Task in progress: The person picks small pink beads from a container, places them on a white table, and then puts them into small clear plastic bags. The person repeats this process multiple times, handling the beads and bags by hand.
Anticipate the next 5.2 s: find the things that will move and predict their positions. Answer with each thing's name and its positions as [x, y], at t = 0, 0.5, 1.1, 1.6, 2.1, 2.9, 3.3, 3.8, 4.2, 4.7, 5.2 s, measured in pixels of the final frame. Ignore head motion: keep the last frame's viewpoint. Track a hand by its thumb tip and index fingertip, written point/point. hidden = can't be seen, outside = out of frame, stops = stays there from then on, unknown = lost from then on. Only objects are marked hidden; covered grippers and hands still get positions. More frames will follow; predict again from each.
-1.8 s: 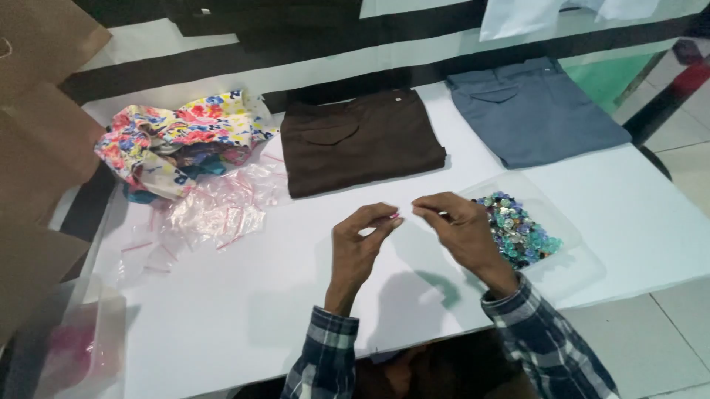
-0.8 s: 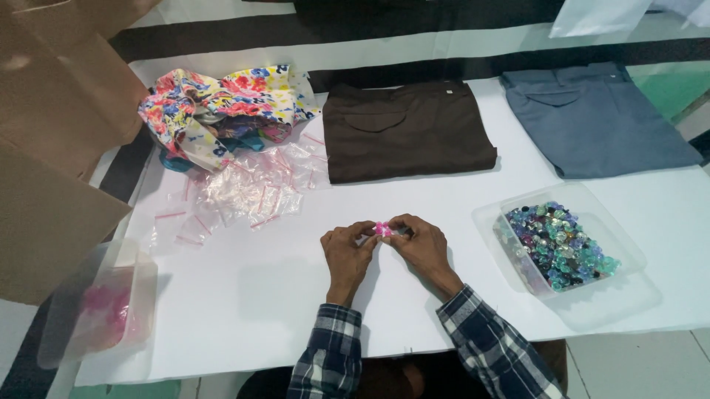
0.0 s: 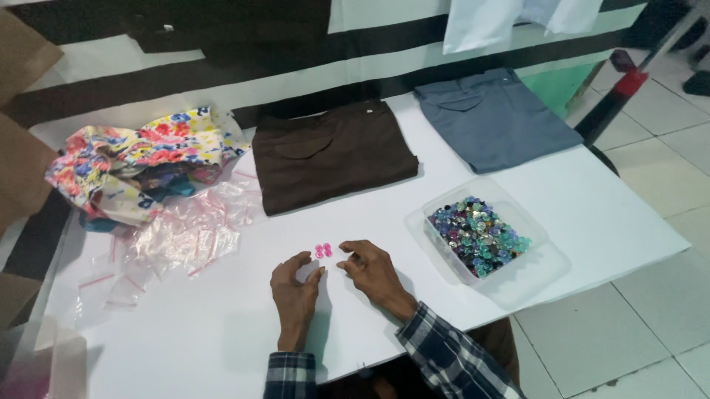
left hand: [323, 270]/[309, 255] [457, 245]/[460, 244] [449, 234]/[454, 238] [461, 220]/[475, 216] [460, 227]/[477, 217] [430, 223]/[438, 220] [436, 222]/[438, 227] [431, 222]/[434, 225] [426, 223]/[428, 225] [426, 220]/[431, 224] [440, 209]/[449, 204]
right hand: [340, 263]/[341, 247] [478, 221]/[467, 219] [486, 234]/[477, 233] [503, 224]/[493, 229] [500, 233]/[487, 230] [476, 232]/[472, 230] [480, 228]/[487, 232] [467, 214]/[464, 212] [445, 216]/[447, 213] [440, 219]/[448, 211] [464, 215]/[456, 211]

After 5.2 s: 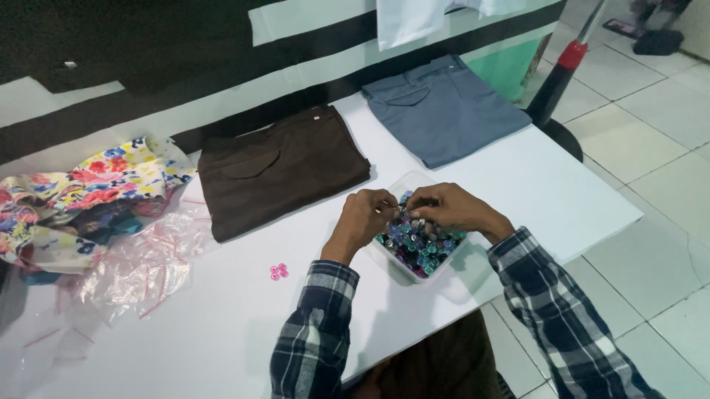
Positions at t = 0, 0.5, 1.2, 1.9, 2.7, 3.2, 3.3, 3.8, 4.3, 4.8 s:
small pink bead: [397, 209] [398, 212] [396, 213] [396, 212] [387, 211] [278, 224] [263, 238] [264, 289] [273, 286] [276, 282]
small pink bead: hidden hidden hidden hidden [410, 215] [347, 222] [327, 232] [291, 280] [287, 279] [284, 279]
left hand: [389, 214]/[398, 207] [397, 221]/[398, 208] [396, 222]/[399, 210] [395, 219]/[398, 207] [390, 218]/[389, 203] [280, 229]/[272, 215] [266, 244]/[256, 230] [262, 294]/[261, 286] [271, 291]/[272, 284] [273, 288]/[271, 281]
right hand: [412, 217]/[405, 213] [414, 211]/[409, 204] [434, 229]/[424, 229] [428, 229]/[419, 229] [413, 218]/[404, 210] [350, 224]/[341, 217] [331, 233]/[321, 230] [298, 278]/[294, 280] [294, 281]/[292, 279] [287, 281]/[287, 278]

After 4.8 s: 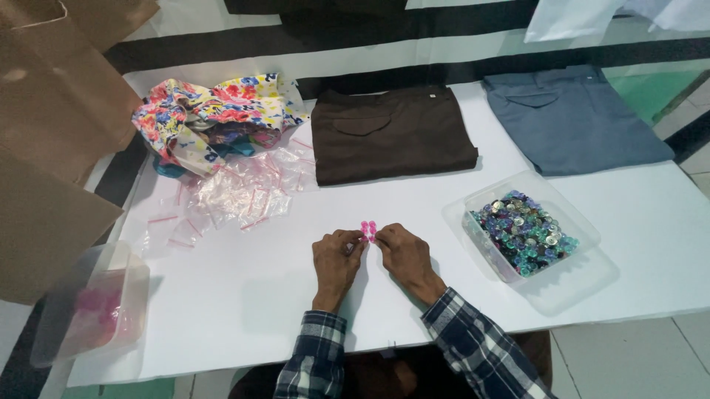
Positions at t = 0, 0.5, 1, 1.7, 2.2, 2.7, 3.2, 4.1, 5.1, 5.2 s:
left hand: [363, 242]/[362, 236] [400, 224]/[397, 219] [501, 218]/[506, 217] [500, 211]/[503, 215] [495, 210]/[504, 215] [506, 217]/[515, 216] [500, 220]/[502, 222] [485, 208]/[492, 207] [495, 207]/[505, 197] [495, 208]/[506, 196]
right hand: [378, 241]/[377, 238] [425, 232]/[423, 229] [525, 223]/[523, 226] [542, 220]/[534, 221] [527, 223]/[527, 228] [539, 213]/[531, 210] [537, 216]/[528, 214] [521, 212]/[516, 209] [533, 211]/[525, 200] [532, 214]/[525, 200]

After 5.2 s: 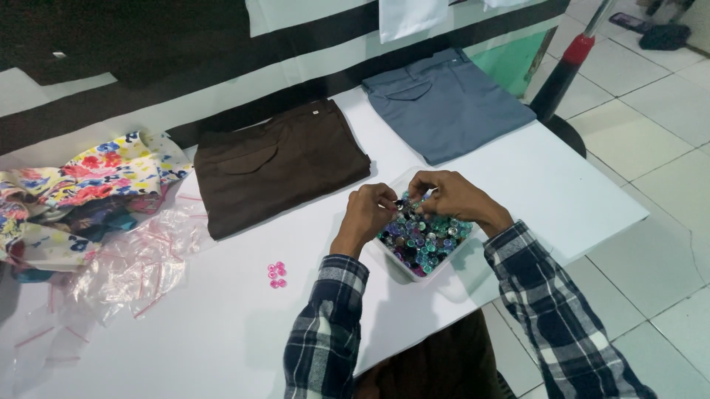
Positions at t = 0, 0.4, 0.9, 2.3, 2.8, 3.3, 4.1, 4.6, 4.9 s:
small pink bead: hidden hidden hidden hidden hidden hidden [391, 203] [377, 209] [317, 251]
small pink bead: hidden hidden hidden hidden hidden hidden [400, 205] [384, 208] [325, 251]
left hand: [389, 214]/[396, 198] [390, 216]/[399, 206] [393, 215]/[400, 202] [395, 214]/[398, 199] [391, 214]/[397, 199] [396, 216]/[402, 206] [393, 214]/[398, 196] [383, 218]/[383, 200] [321, 252]/[312, 242]
right hand: [419, 212]/[410, 199] [413, 228]/[406, 220] [409, 216]/[405, 207] [409, 211]/[402, 199] [409, 211]/[401, 200] [421, 222]/[415, 222] [402, 212]/[398, 196] [385, 213]/[378, 198] [326, 254]/[318, 244]

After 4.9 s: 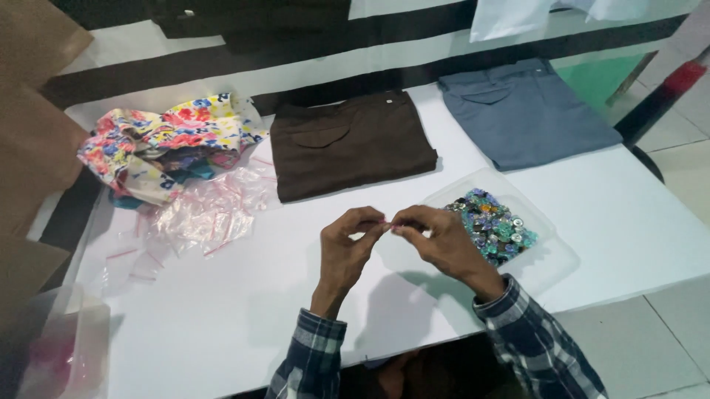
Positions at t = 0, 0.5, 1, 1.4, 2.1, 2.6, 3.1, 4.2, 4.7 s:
small pink bead: [387, 225] [335, 263] [332, 260] [334, 257] stops
small pink bead: [394, 226] [341, 263] [345, 257] stops
small clear zip bag: hidden hidden hidden hidden hidden hidden hidden [136, 279] [126, 267]
left hand: [390, 227]/[383, 215] [329, 267]/[329, 262] [326, 268]/[323, 259] [325, 266]/[325, 258] [329, 265]/[327, 257] [328, 267]/[327, 258] [325, 272]/[321, 262] [162, 286]/[148, 273] [141, 282]/[140, 277]
right hand: [394, 229]/[389, 218] [339, 269]/[335, 261] [339, 266]/[342, 256] [340, 263]/[342, 256] [339, 262]/[342, 255] [339, 262]/[342, 254] [332, 265]/[338, 252] [199, 289]/[196, 273] [158, 273]/[141, 265]

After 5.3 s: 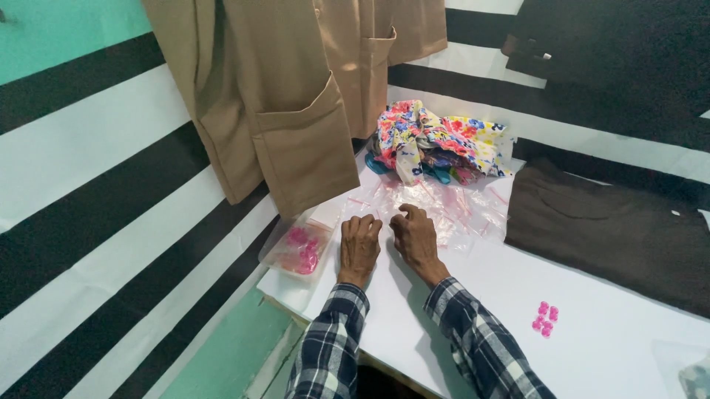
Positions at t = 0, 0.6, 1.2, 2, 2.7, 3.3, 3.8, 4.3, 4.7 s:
small clear zip bag: [383, 223] [436, 230] [565, 289] [602, 293] [592, 305] [577, 301] [576, 305] [580, 302] [562, 289]
left hand: [373, 232]/[379, 226] [427, 218]/[421, 210] [556, 281]/[554, 274] [610, 311]/[599, 296] [602, 311]/[597, 304] [561, 297]/[567, 291] [564, 298]/[570, 291] [561, 305]/[572, 286] [542, 287]/[557, 279]
right hand: [393, 222]/[394, 223] [446, 216]/[447, 215] [612, 297]/[603, 279] [601, 316]/[610, 295] [594, 320]/[588, 307] [599, 328]/[579, 317] [593, 321]/[582, 314] [590, 311]/[601, 301] [583, 306]/[568, 299]

